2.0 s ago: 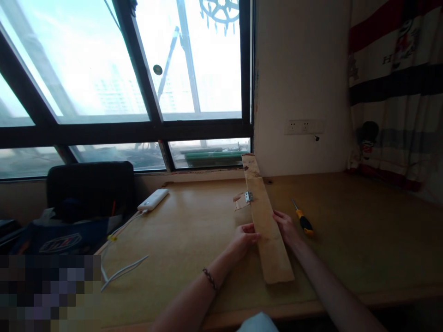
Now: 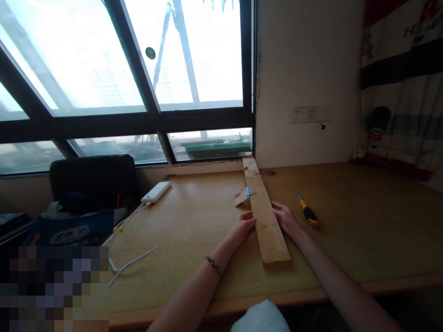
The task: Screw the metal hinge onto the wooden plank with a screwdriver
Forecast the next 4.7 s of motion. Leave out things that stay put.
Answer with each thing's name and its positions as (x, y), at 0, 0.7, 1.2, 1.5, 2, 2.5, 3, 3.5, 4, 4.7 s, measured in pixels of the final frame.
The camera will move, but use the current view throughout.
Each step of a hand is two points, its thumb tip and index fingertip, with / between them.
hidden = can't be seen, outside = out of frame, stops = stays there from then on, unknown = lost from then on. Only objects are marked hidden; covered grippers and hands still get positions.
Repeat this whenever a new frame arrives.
yellow and black screwdriver: (307, 210) (307, 210) (305, 204) (300, 201) (277, 211) (273, 228) (223, 189) (222, 169) (222, 172) (221, 173)
left hand: (259, 220)/(260, 212) (260, 220)/(260, 213) (252, 213)/(253, 217) (255, 214)/(252, 225) (258, 216)/(260, 205) (264, 225)/(267, 217) (234, 193)/(231, 188) (232, 172)/(230, 171) stops
right hand: (269, 210)/(265, 202) (273, 206)/(270, 201) (304, 209)/(300, 205) (298, 206)/(296, 200) (282, 207)/(275, 202) (273, 220)/(260, 218) (271, 190)/(274, 188) (260, 192)/(256, 193) stops

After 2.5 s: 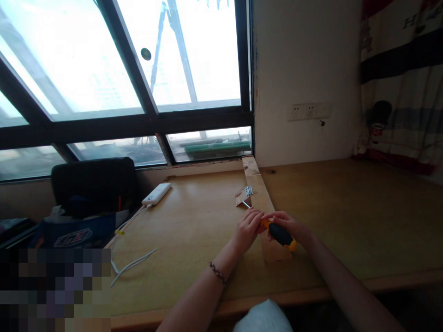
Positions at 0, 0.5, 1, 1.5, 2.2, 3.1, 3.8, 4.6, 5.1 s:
yellow and black screwdriver: (273, 228) (222, 190) (221, 169) (220, 172) (220, 174) (263, 153) (272, 153) (270, 157) (264, 161)
left hand: (264, 224)/(267, 216) (234, 193)/(230, 188) (231, 172)/(229, 171) (231, 171)/(230, 172) (230, 172)/(229, 173) (246, 192)/(247, 194) (240, 206)/(233, 201) unknown
right hand: (273, 219)/(260, 217) (271, 189)/(274, 187) (260, 191)/(257, 193) (257, 190)/(253, 194) (259, 191)/(255, 194) (259, 152)/(260, 151) (269, 149)/(272, 150) (267, 152)/(270, 153) unknown

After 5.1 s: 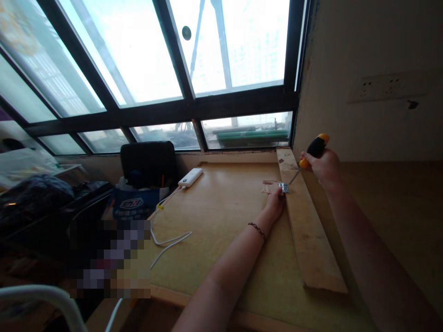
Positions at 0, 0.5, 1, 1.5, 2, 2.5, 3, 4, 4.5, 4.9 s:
yellow and black screwdriver: (317, 153) (307, 157) (313, 157) (316, 158) (309, 158) (307, 159) (304, 159) stops

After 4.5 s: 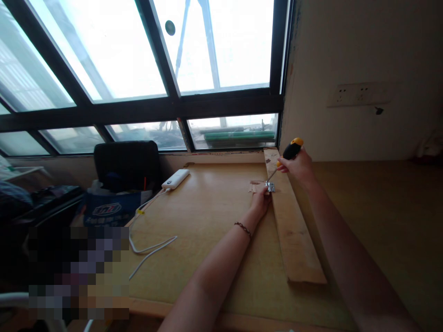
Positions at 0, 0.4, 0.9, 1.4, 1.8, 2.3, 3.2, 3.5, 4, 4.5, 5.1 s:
left hand: (270, 187)/(269, 186) (269, 187)/(269, 186) (267, 189)/(268, 190) (267, 189)/(268, 197) (267, 189)/(270, 196) (267, 189)/(269, 199) stops
right hand: (276, 158)/(287, 149) (278, 160)/(286, 156) (281, 157)/(293, 152) (282, 156)/(293, 153) (280, 160)/(289, 158) (280, 160)/(289, 159) (281, 162)/(288, 159) (283, 166)/(287, 158) (281, 161)/(285, 160) (280, 159)/(286, 160) (278, 158)/(286, 159)

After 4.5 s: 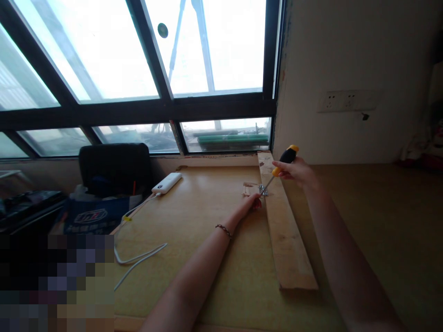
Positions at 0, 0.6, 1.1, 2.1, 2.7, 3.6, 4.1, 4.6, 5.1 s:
right hand: (272, 163)/(278, 164) (270, 162)/(279, 163) (274, 170)/(277, 164) (275, 161)/(283, 153) (280, 156)/(287, 151) (281, 153)/(289, 145) (280, 155)/(292, 146) (278, 155)/(295, 147) (280, 150)/(290, 148)

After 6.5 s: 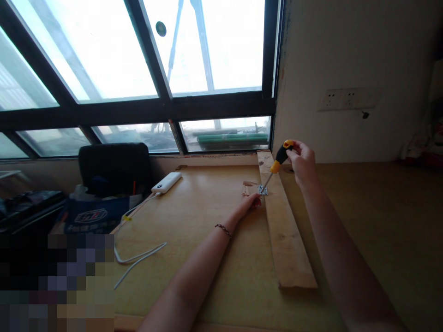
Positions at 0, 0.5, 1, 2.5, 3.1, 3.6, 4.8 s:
right hand: (286, 150)/(288, 142) (283, 153)/(293, 142) (277, 153)/(289, 146) stops

